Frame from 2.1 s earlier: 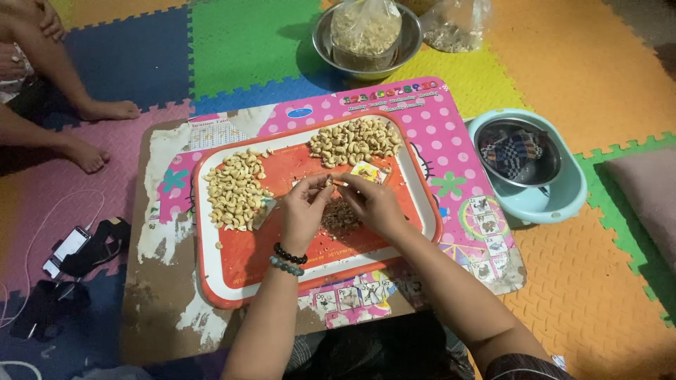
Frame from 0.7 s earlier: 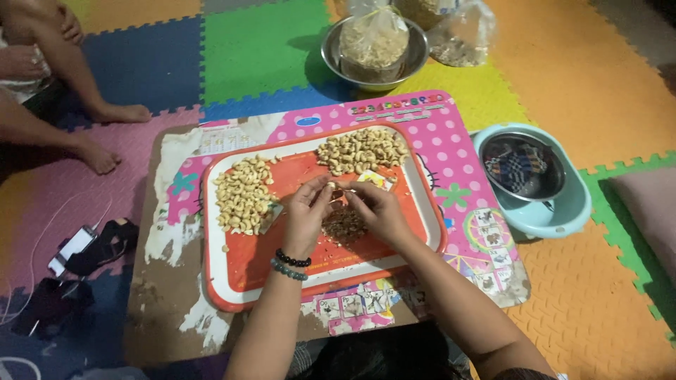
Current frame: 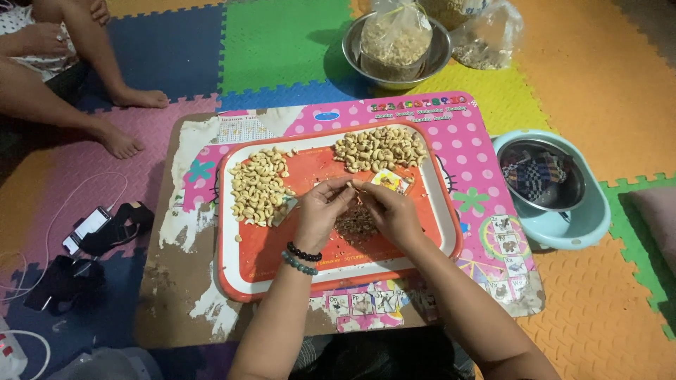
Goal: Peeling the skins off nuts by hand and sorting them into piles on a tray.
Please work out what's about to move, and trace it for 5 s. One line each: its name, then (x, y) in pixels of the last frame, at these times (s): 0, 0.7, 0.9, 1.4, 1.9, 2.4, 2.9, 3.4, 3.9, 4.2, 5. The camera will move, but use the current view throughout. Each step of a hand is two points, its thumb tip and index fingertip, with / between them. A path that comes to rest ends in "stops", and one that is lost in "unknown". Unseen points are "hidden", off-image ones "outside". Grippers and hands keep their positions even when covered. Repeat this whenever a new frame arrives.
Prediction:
small peeling knife: (360, 191) (363, 189) (361, 188) (362, 189) (364, 189) (362, 188) (368, 186) (375, 184) (392, 175) (386, 174) (384, 175)
left hand: (353, 188)/(350, 180) (352, 190)/(351, 181) (352, 189)/(352, 180) (352, 190)/(351, 180) (349, 190)/(340, 180) (349, 188)/(339, 175) (350, 190)/(338, 171) (337, 185)/(323, 167) (341, 212)/(340, 205) (336, 193)/(341, 184) (341, 161)/(347, 146)
right hand: (362, 195)/(359, 184) (363, 193)/(361, 182) (362, 194)/(360, 183) (363, 194)/(360, 184) (363, 195)/(361, 186) (361, 196)/(362, 182) (367, 189)/(362, 178) (369, 187)/(368, 179) (389, 176)/(387, 168) (383, 177)/(381, 168) (380, 180)/(379, 172)

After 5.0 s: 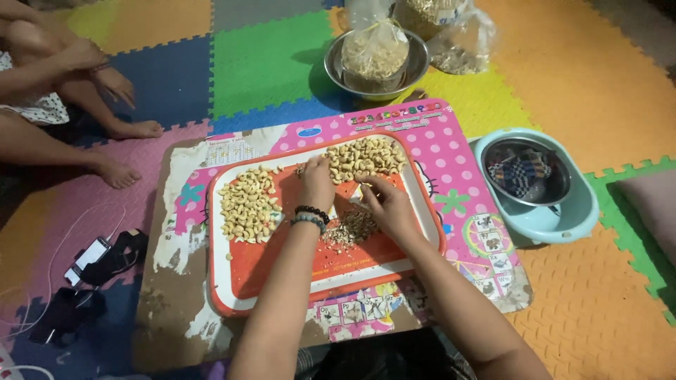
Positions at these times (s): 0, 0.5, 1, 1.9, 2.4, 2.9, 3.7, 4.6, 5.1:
small peeling knife: (365, 185) (354, 189) (345, 197) stops
cashew nut: hidden (333, 183) (331, 195) (333, 197) stops
left hand: (326, 174)/(331, 159) (326, 187)/(328, 183) (330, 202)/(327, 192) (331, 202)/(331, 196) (331, 203)/(330, 194) (331, 205)/(330, 198) (331, 200)/(336, 196) (334, 204)/(333, 197) (334, 205)/(334, 201)
right hand: (361, 190)/(360, 182) (351, 199)/(347, 183) (345, 203)/(340, 191) stops

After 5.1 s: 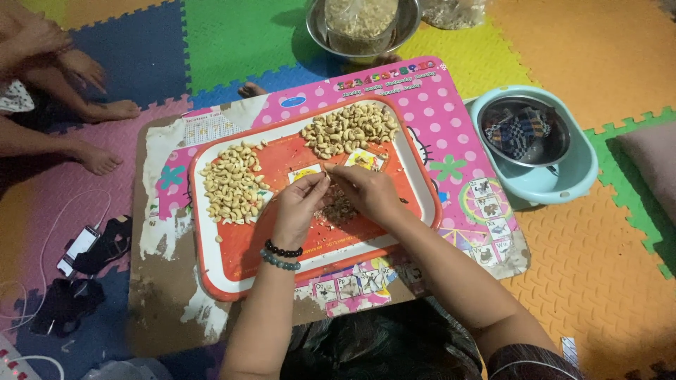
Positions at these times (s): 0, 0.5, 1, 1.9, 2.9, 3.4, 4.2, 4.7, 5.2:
small peeling knife: (338, 175) (337, 173) (339, 174) (334, 176) (350, 158) (369, 153) (340, 169) (333, 175) (340, 169)
left hand: (326, 180)/(327, 177) (331, 180)/(323, 169) (333, 182)/(324, 170) (324, 177)/(317, 169) (325, 174)/(311, 160) (329, 187)/(332, 174) (313, 174)/(319, 169) (316, 172)/(323, 172) (318, 175)/(324, 171)
right hand: (338, 177)/(333, 170) (337, 178)/(332, 167) (339, 180)/(333, 167) (333, 181)/(328, 175) (348, 165)/(343, 156) (368, 169)/(361, 142) (335, 175)/(328, 157) (334, 183)/(328, 170) (339, 172)/(333, 161)

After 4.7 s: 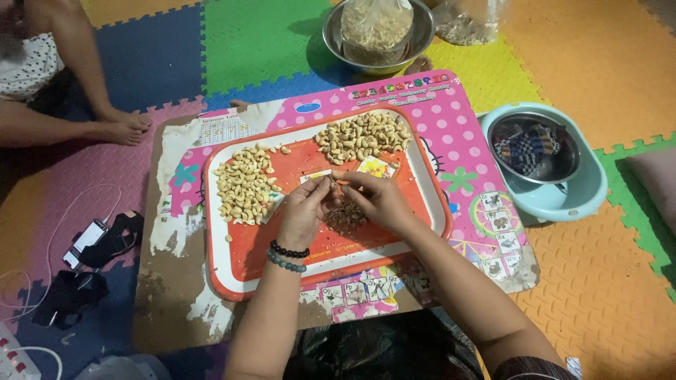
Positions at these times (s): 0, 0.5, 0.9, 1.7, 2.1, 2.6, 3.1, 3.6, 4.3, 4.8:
small peeling knife: (344, 183) (352, 177) (346, 179) (347, 178) (346, 178) (345, 179) (346, 178) (345, 181) (345, 181) (359, 170)
left hand: (327, 179)/(334, 179) (329, 181)/(335, 178) (325, 178)/(328, 171) (340, 185)/(335, 176) stops
right hand: (345, 190)/(339, 178) (351, 180)/(345, 169) (345, 185)/(341, 173) (343, 185)/(338, 167) (343, 189)/(339, 170) (349, 184)/(344, 171) (343, 185)/(339, 168) (346, 183)/(340, 176) (344, 189)/(343, 176) (355, 174)/(351, 162)

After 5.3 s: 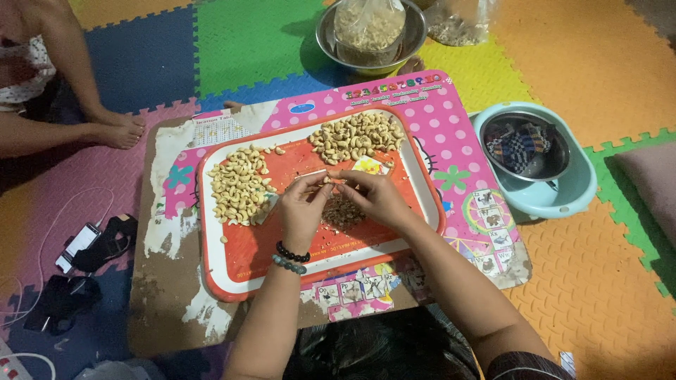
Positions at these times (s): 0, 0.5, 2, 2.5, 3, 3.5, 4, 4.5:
small peeling knife: (339, 180) (338, 181) (375, 153) (373, 154) (355, 158) (384, 143) (339, 176) (338, 177)
left hand: (331, 187)/(324, 175) (333, 186)/(327, 175) (366, 211)/(363, 191) (337, 187)/(336, 179) (326, 181)/(328, 174) (351, 201)/(352, 190) (320, 177)/(322, 172) (326, 180)/(321, 176)
right hand: (339, 188)/(337, 175) (341, 187)/(335, 180) (377, 162)/(368, 139) (366, 166)/(363, 141) (346, 174)/(347, 146) (376, 149)/(380, 129) (341, 181)/(334, 170) (338, 184)/(337, 169)

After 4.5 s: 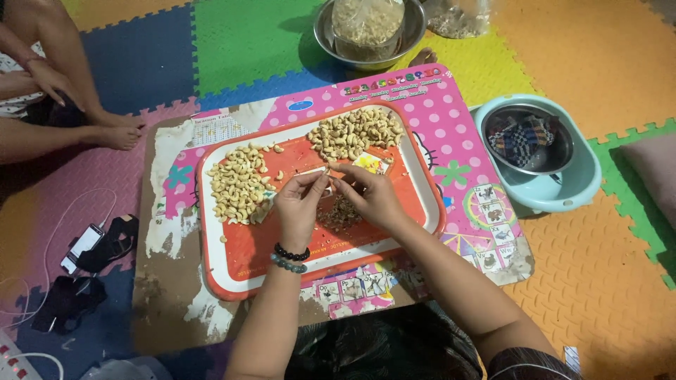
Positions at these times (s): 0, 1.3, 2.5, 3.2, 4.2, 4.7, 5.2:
small peeling knife: (337, 174) (341, 172) (346, 171) (343, 171) (367, 150) (360, 152) (345, 167)
cashew nut: hidden hidden hidden hidden hidden (330, 176) (291, 165)
left hand: (325, 178)/(320, 174) (326, 179)/(323, 175) (317, 175)/(320, 165) (319, 176)/(324, 173) (325, 178)/(324, 169) (329, 181)/(327, 167) (286, 166)/(279, 149)
right hand: (337, 182)/(335, 166) (340, 176)/(336, 166) (344, 175)/(338, 164) (340, 175)/(336, 164) (366, 164)/(356, 141) (355, 162)/(353, 137) (343, 176)/(339, 160)

